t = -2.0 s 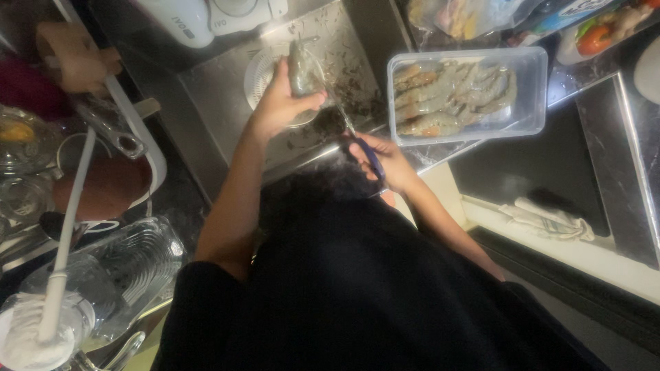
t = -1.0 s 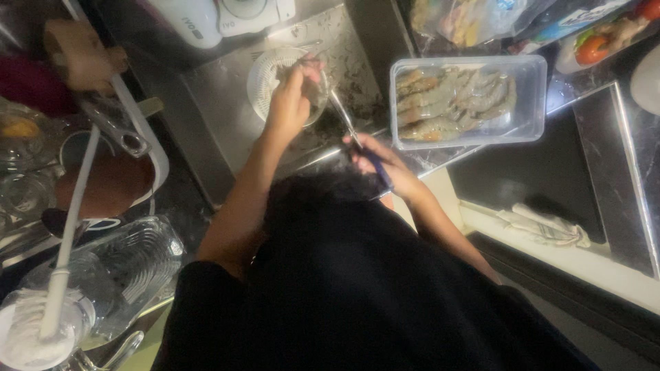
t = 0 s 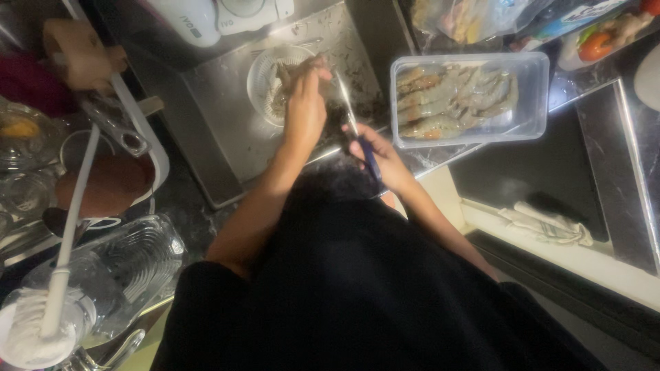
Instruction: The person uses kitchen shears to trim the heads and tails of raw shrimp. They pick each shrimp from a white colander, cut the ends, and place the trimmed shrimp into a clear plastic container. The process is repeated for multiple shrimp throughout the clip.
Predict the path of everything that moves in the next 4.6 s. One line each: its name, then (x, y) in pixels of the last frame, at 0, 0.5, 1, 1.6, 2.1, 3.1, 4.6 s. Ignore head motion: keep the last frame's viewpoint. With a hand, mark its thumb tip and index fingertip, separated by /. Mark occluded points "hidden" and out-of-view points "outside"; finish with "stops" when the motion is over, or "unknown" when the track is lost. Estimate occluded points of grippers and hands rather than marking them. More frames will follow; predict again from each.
blue-handled kitchen shears: (357, 134) (360, 139) (356, 144) (358, 146) (354, 143) (354, 141) (360, 150)
raw grey shrimp: (324, 85) (319, 94) (314, 91) (321, 93) (322, 98) (331, 107) hidden
left hand: (312, 89)/(323, 78) (311, 65)/(325, 66) (282, 47)/(300, 67) (289, 41)/(303, 66) (294, 48)/(310, 72) (308, 69)/(331, 67) (430, 37)/(441, 62)
right hand: (350, 146)/(341, 130) (357, 159)/(355, 130) (353, 164)/(351, 138) (353, 163)/(357, 131) (350, 159)/(352, 130) (347, 153)/(351, 127) (355, 145)/(350, 146)

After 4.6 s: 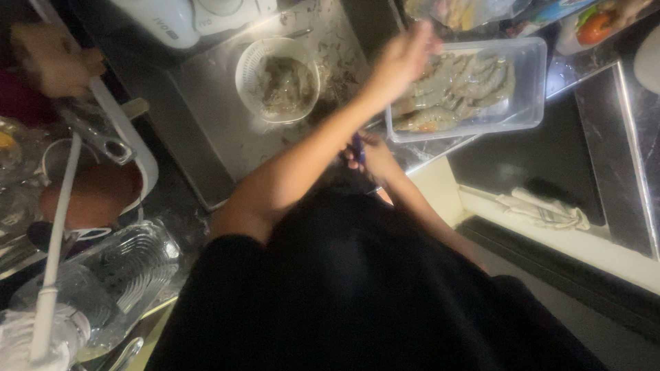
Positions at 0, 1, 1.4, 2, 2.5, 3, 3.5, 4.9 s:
blue-handled kitchen shears: (356, 144) (353, 129) (346, 131) (350, 127) (352, 131) (355, 136) (348, 145) (346, 139)
raw grey shrimp: hidden hidden (265, 56) (292, 87) (291, 82) (287, 86) (300, 93) (320, 97)
left hand: (425, 24)/(437, 51) (282, 83)/(282, 71) (268, 65)/(271, 59) (311, 97)/(294, 71) (311, 97)/(294, 69) (300, 91)/(289, 68) (315, 111)/(310, 84) (299, 67)/(315, 65)
right hand: (350, 139)/(345, 140) (348, 130)/(343, 129) (347, 143)/(339, 127) (354, 137)/(340, 122) (354, 138)/(353, 149) (359, 146)/(346, 132) (347, 164)/(346, 134) (343, 156)/(346, 128)

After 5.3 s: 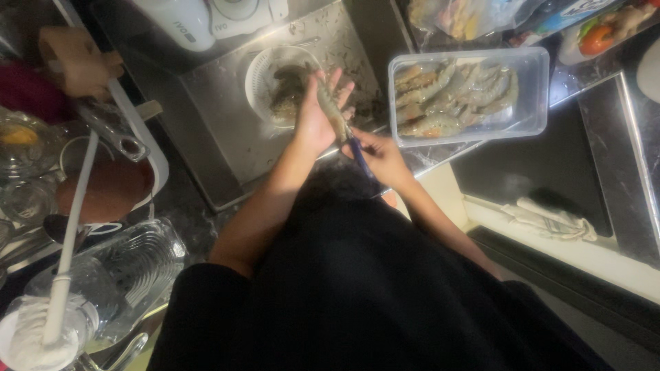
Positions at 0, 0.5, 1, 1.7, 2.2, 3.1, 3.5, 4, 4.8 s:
blue-handled kitchen shears: (351, 140) (352, 134) (356, 135) (361, 131) (358, 130) (356, 133) (353, 132) (364, 126) (361, 134)
raw grey shrimp: (330, 107) (309, 122) (320, 110) (424, 91) (511, 76) stops
raw shrimp with orange head: hidden hidden hidden hidden hidden (287, 90) (301, 77) (321, 95) (312, 90)
left hand: (309, 77)/(325, 70) (316, 88)/(316, 86) (333, 101)/(333, 100) (340, 40)/(340, 32) (311, 93)/(315, 78) (283, 85)/(289, 76) (299, 82)/(309, 74) (320, 100)/(325, 84) (319, 97)/(320, 86)
right hand: (345, 151)/(346, 125) (347, 147)/(344, 127) (352, 142)/(345, 133) (357, 138)/(357, 145) (356, 133)/(354, 132) (357, 138)/(350, 141) (362, 139)/(345, 130) (372, 131)/(346, 124) (362, 143)/(362, 149)

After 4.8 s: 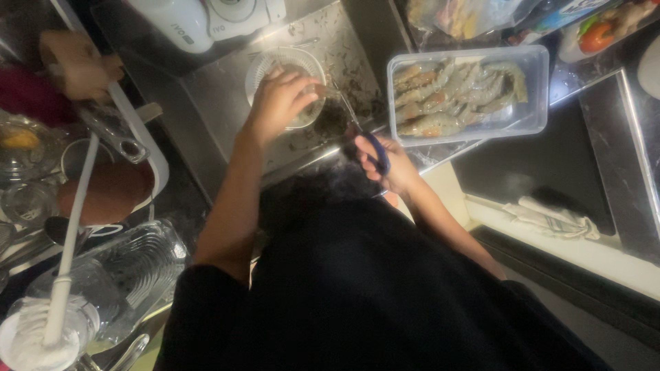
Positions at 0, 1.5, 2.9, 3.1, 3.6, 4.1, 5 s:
raw shrimp with orange head: (309, 89) (316, 60) (330, 99) (330, 101) (332, 103) (317, 104) (308, 127)
left hand: (317, 95)/(318, 85) (320, 82)/(322, 64) (312, 60)/(324, 55) (312, 62)/(326, 67) (312, 72)/(322, 66) (304, 72)/(319, 65) (321, 89)/(318, 90)
right hand: (361, 141)/(361, 147) (349, 151)/(339, 129) (353, 156)/(356, 127) (352, 155)/(358, 126) (351, 149)/(353, 124) (343, 152)/(348, 125) (354, 141)/(345, 132)

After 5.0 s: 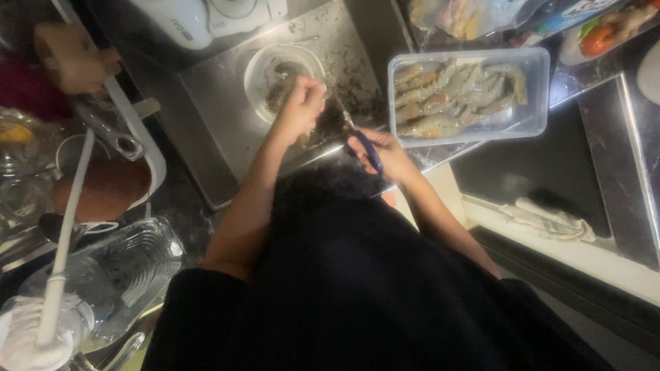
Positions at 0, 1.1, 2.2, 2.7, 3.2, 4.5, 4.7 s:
blue-handled kitchen shears: (354, 131) (366, 142) (358, 126) (356, 127) (347, 122) (365, 138) (359, 139)
raw shrimp with orange head: (307, 126) hidden (500, 103) stops
raw grey shrimp: hidden hidden hidden hidden (301, 87) (298, 83) (293, 75)
left hand: (321, 88)/(318, 89) (447, 47)/(443, 43) (302, 80)/(302, 79) (291, 81)/(288, 74) (312, 93)/(311, 78) (297, 76)/(304, 71) (305, 79)/(304, 59)
right hand: (354, 141)/(345, 132) (364, 135)/(358, 135) (357, 126)/(353, 141) (356, 129)/(352, 138) (357, 125)/(332, 123) (369, 143)/(353, 140) (363, 147)/(348, 137)

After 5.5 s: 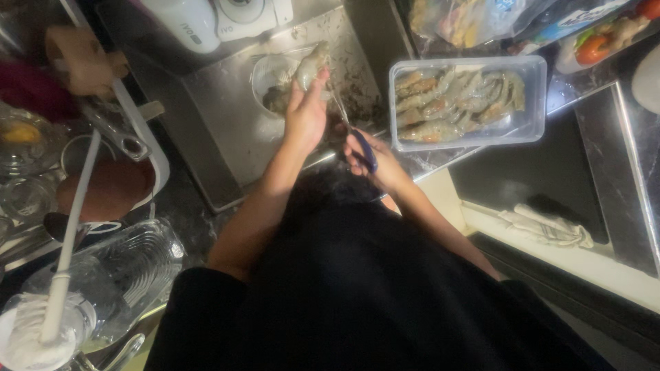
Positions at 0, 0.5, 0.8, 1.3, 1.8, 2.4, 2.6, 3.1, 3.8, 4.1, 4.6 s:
blue-handled kitchen shears: (351, 130) (353, 134) (354, 138) (354, 143) (357, 143) (359, 144) (356, 146) (351, 154) (353, 145) stops
raw grey shrimp: (309, 67) (310, 70) (310, 68) (307, 59) (324, 84) (320, 83) (315, 101) (324, 103) (327, 108) (329, 110) (333, 114)
left hand: (315, 79)/(303, 64) (312, 82)/(304, 65) (314, 80)/(308, 61) (309, 69)/(309, 48) (309, 91)/(317, 84) (311, 93)/(314, 58) (312, 77)/(324, 85) (294, 60)/(311, 88) (314, 72)/(333, 67) (313, 78)/(328, 71) (316, 82)/(330, 74)
right hand: (352, 138)/(339, 128) (351, 145)/(341, 130) (350, 149)/(343, 133) (352, 153)/(341, 141) (361, 155)/(342, 138) (356, 161)/(358, 132) (365, 164)/(360, 132) (342, 168)/(352, 131) (345, 159)/(348, 131) stops

